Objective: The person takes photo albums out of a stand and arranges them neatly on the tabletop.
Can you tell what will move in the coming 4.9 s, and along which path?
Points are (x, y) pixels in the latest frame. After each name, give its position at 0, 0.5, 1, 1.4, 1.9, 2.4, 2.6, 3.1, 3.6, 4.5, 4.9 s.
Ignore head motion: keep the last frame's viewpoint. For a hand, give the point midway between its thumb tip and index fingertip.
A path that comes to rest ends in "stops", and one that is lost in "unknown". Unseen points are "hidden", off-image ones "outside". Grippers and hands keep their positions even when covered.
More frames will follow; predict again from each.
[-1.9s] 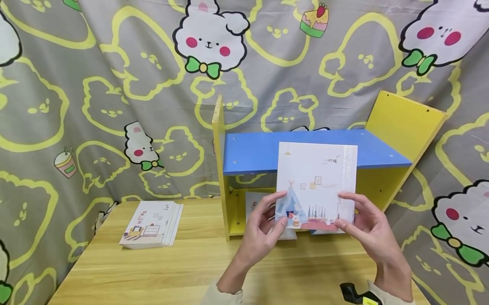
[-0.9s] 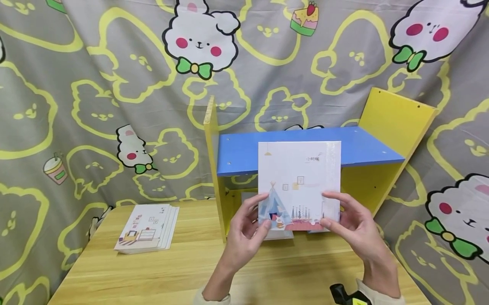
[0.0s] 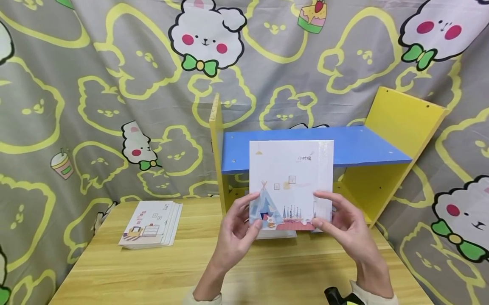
stack of white photo albums with blue teepee cover: (291, 185) (283, 186) (276, 187) (269, 188) (259, 188) (248, 186) (243, 186) (234, 186) (225, 186) (207, 186) (200, 186)
left hand: (259, 209) (251, 209) (244, 210) (237, 212) (227, 211) (217, 210) (212, 210) (202, 209) (193, 209) (175, 211) (166, 211)
right hand: (317, 209) (309, 209) (301, 210) (295, 210) (283, 209) (272, 209) (266, 208) (257, 208) (248, 208) (232, 209) (224, 209)

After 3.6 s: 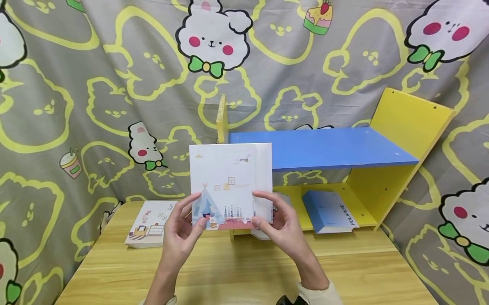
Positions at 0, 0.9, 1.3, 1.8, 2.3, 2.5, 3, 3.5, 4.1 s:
stack of white photo albums with blue teepee cover: (231, 186) (214, 186) (206, 186) (194, 186) (180, 184) (179, 185) (172, 184) (170, 184) (175, 190)
left hand: (200, 209) (182, 210) (173, 210) (161, 209) (149, 209) (146, 208) (139, 208) (139, 207) (142, 211)
right hand: (254, 208) (238, 208) (230, 209) (219, 210) (207, 210) (203, 211) (195, 209) (192, 207) (195, 212)

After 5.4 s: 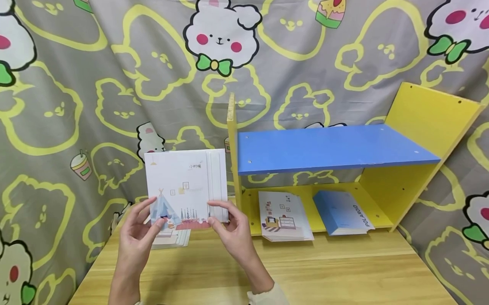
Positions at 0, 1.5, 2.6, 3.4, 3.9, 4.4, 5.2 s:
stack of white photo albums with blue teepee cover: (187, 190) (191, 191) (192, 192) (195, 193) (195, 195) (196, 197) (197, 200)
left hand: (157, 211) (162, 209) (164, 209) (169, 209) (169, 210) (171, 210) (173, 214)
right hand: (207, 212) (210, 213) (212, 211) (214, 212) stops

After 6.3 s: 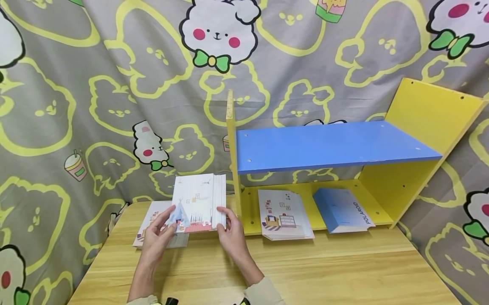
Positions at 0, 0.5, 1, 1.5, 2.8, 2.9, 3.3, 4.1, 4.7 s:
stack of white photo albums with blue teepee cover: (198, 203) (199, 205) (201, 207) (202, 210) (204, 214) (204, 215) (204, 216) stops
left hand: (174, 217) (176, 219) (178, 221) (179, 223) (181, 228) (181, 228) (181, 228) stops
right hand: (217, 218) (219, 219) (220, 220) (220, 221) (222, 225) stops

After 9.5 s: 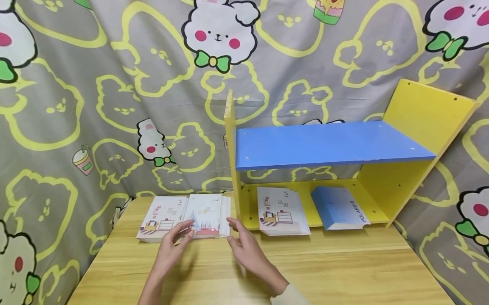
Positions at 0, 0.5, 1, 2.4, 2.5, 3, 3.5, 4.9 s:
left hand: (192, 227) (197, 229) (203, 227) (226, 225) (227, 225) (235, 219) (240, 222) (260, 229)
right hand: (227, 228) (230, 230) (236, 231) (254, 226) (255, 224) (261, 220) (264, 219) (288, 219)

